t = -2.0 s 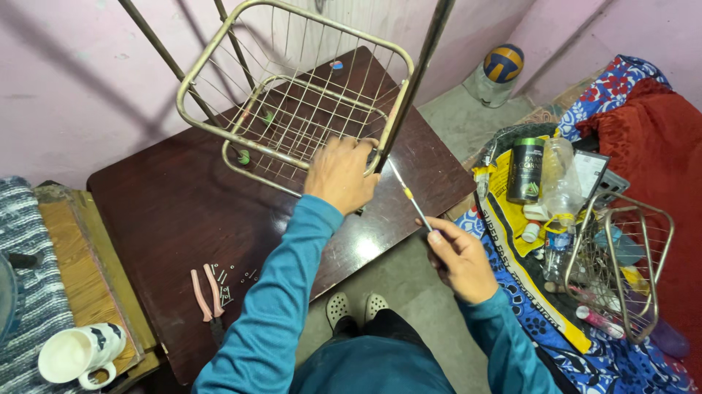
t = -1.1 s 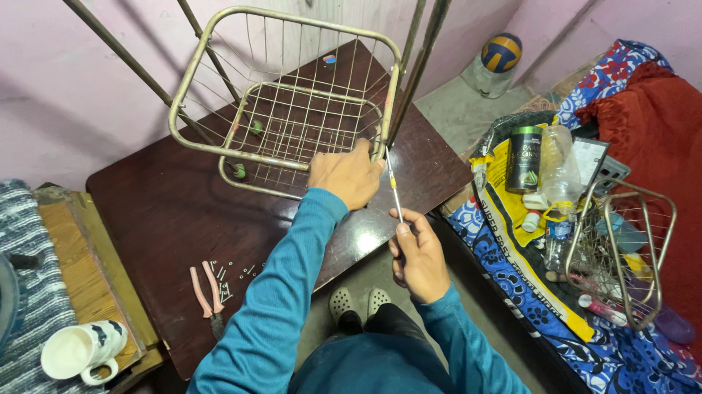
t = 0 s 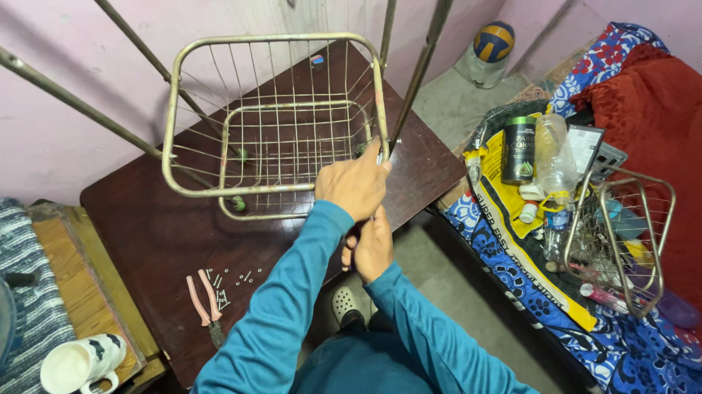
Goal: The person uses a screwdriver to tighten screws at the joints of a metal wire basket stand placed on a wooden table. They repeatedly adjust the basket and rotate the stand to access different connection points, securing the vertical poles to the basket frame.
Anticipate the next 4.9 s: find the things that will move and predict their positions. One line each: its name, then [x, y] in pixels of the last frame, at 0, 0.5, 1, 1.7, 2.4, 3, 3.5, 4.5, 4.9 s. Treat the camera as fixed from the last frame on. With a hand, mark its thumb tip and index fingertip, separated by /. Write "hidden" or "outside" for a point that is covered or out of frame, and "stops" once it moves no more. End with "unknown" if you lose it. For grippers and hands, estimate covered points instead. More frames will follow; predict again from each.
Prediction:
purple-handled screwdriver: hidden [439, 161] [431, 136] [426, 127] [428, 131] [420, 141] [413, 146] [419, 143] [415, 147]
small silver screw: hidden [400, 143] [399, 145] [398, 148] [399, 152] hidden hidden [384, 158] [387, 161]
left hand: [383, 166]/[375, 141] [392, 168]/[376, 142] [391, 171]/[384, 147] [401, 166]/[379, 134] [394, 167]/[394, 141] [387, 171]/[385, 148] [383, 173]/[373, 146] [374, 175]/[367, 134] [369, 171]/[363, 133]
right hand: [366, 219]/[357, 210] [419, 157]/[409, 163] [402, 148]/[402, 150] [398, 149]/[399, 145] [398, 155]/[402, 150] [391, 151]/[393, 159] [391, 149]/[389, 165] [388, 159]/[391, 153] [389, 154]/[388, 165]

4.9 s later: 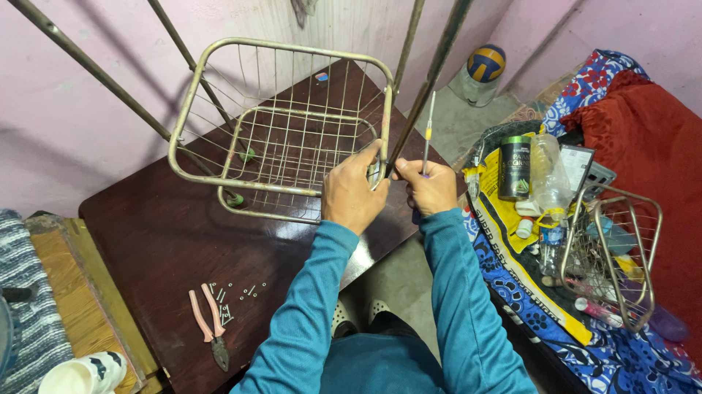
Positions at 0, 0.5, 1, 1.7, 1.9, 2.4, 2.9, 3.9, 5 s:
metal wire basket stand: [288, 120] [286, 121] [288, 123] [288, 123] [288, 123] [288, 123] [295, 117] [284, 133] [282, 137]
purple-handled screwdriver: [426, 155] [439, 160] [401, 202] [340, 232] [360, 224] [436, 176] [434, 162] [442, 155] [444, 171]
small silver screw: [399, 168] [401, 171] [352, 206] [260, 294] [248, 285] hidden hidden hidden hidden
left hand: [384, 177]/[379, 140] [388, 182]/[381, 144] [347, 210]/[346, 202] [260, 296]/[257, 290] [255, 291]/[248, 285] [354, 215]/[341, 228] [407, 154]/[388, 143] [391, 117]/[384, 121] [390, 119]/[392, 125]
right hand: [400, 161]/[399, 172] [411, 173]/[411, 165] [377, 231]/[377, 224] [334, 251]/[335, 256] [352, 243]/[352, 248] [422, 181]/[414, 192] [431, 187]/[427, 160] [443, 176]/[433, 160] [454, 186]/[443, 176]

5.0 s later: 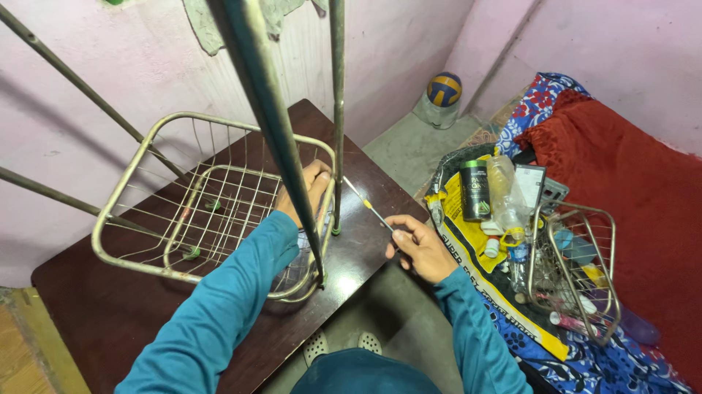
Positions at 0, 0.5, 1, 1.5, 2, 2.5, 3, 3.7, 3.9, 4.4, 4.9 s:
metal wire basket stand: [225, 199] [220, 212] [218, 217] [221, 214] [219, 214] [220, 210] [218, 212] [212, 206] [211, 206] [221, 209] [222, 211]
purple-handled screwdriver: [383, 220] [386, 236] [390, 235] [391, 235] [391, 226] [393, 220] [392, 219] [395, 205] [394, 203] [393, 209] [372, 197]
left hand: [324, 175]/[329, 180] [325, 196]/[326, 201] [332, 218]/[327, 196] [331, 212]/[327, 195] [331, 209]/[330, 191] [333, 203]/[330, 184] [325, 181]/[326, 183] [324, 177]/[329, 185] [323, 165]/[326, 189] [326, 183]/[325, 181] [324, 191]/[315, 190]
right hand: [393, 234]/[383, 224] [403, 247]/[389, 241] [408, 248]/[396, 239] [405, 247]/[394, 236] [407, 230]/[395, 233] [406, 239]/[397, 219] [411, 234]/[399, 220] [421, 224]/[403, 203] [429, 223]/[406, 201] [392, 231]/[392, 225] [357, 211]/[363, 209]

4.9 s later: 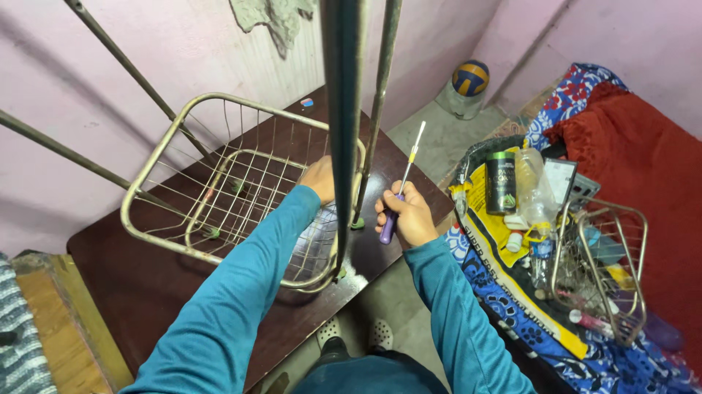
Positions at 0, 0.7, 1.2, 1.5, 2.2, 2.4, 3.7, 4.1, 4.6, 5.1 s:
purple-handled screwdriver: [404, 181] [381, 195] [373, 209] [380, 219] [354, 232] [362, 232] [390, 173] [392, 173] [392, 167] [388, 168]
left hand: [353, 172]/[344, 172] [352, 160]/[356, 170] [327, 165]/[324, 175] [224, 225]/[219, 214] [242, 321]/[240, 318] [235, 301]/[229, 301] [356, 187]/[354, 175] [358, 187]/[350, 177] [357, 186]/[351, 174] [358, 192]/[353, 180]
right hand: [388, 194]/[393, 192] [363, 186]/[372, 174] [373, 179]/[369, 175] [368, 206]/[366, 205] [341, 237]/[338, 238] [351, 237]/[346, 237] [362, 183]/[367, 178] [365, 181]/[368, 178] [364, 182]/[369, 180] [367, 178]/[367, 187]

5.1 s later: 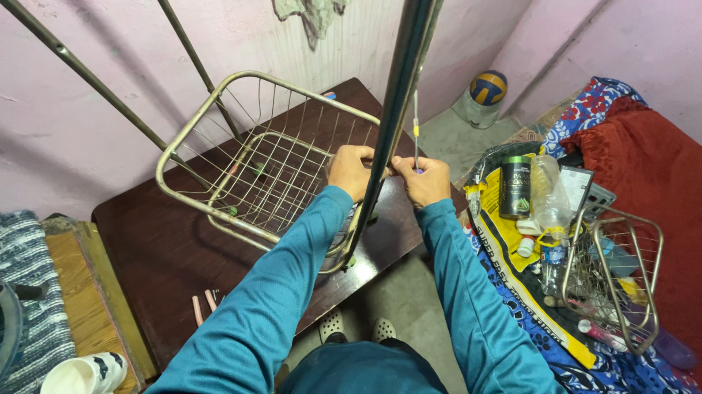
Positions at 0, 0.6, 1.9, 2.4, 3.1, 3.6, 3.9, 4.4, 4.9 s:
metal wire basket stand: [276, 162] [276, 159] [298, 141] [298, 136] [298, 136] [298, 136] [296, 135] [309, 138] [315, 133]
purple-handled screwdriver: [417, 151] [418, 150] [455, 173] [368, 201] [304, 231] [320, 215] [339, 195] [379, 167] [402, 177]
small silver screw: hidden hidden [418, 178] [334, 216] hidden hidden hidden hidden hidden
left hand: [387, 171]/[382, 160] [386, 163]/[383, 156] [391, 108]/[374, 95] [327, 220]/[327, 217] [238, 302]/[234, 300] [192, 262]/[198, 262] [187, 180]/[174, 160] [267, 204]/[239, 175] [376, 193]/[332, 196]
right hand: [396, 159]/[394, 169] [398, 156]/[396, 171] [417, 185]/[421, 176] [337, 222]/[341, 212] [290, 248]/[292, 241] [306, 221]/[303, 223] [321, 194]/[318, 204] [351, 176]/[359, 187] [385, 179]/[384, 173]

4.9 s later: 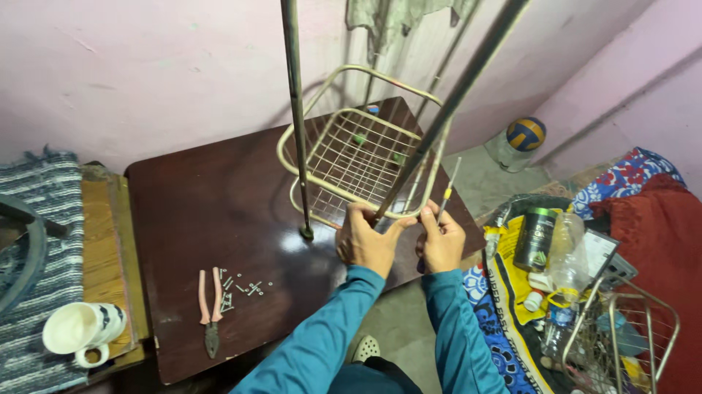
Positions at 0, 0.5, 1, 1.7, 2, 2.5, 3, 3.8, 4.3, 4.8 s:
purple-handled screwdriver: [441, 210] [458, 189] [462, 175] [468, 246] [464, 249] [455, 246] [462, 247] [459, 245] [459, 243] [466, 242]
left hand: [415, 221]/[371, 214] [421, 221]/[405, 216] [441, 239]/[433, 225] [444, 201]/[438, 183] [441, 197]/[435, 180] [438, 199]/[438, 178] [432, 196]/[432, 161] [423, 178]/[431, 181] [437, 164]/[430, 178] [434, 168]/[428, 189]
right hand: [424, 209]/[424, 202] [444, 196]/[439, 195] [451, 188]/[445, 188] [469, 269]/[466, 249] [466, 268]/[467, 250] [464, 267]/[449, 250] [460, 263]/[461, 244] [467, 260]/[452, 245] [463, 259]/[458, 244] [470, 260]/[473, 244]

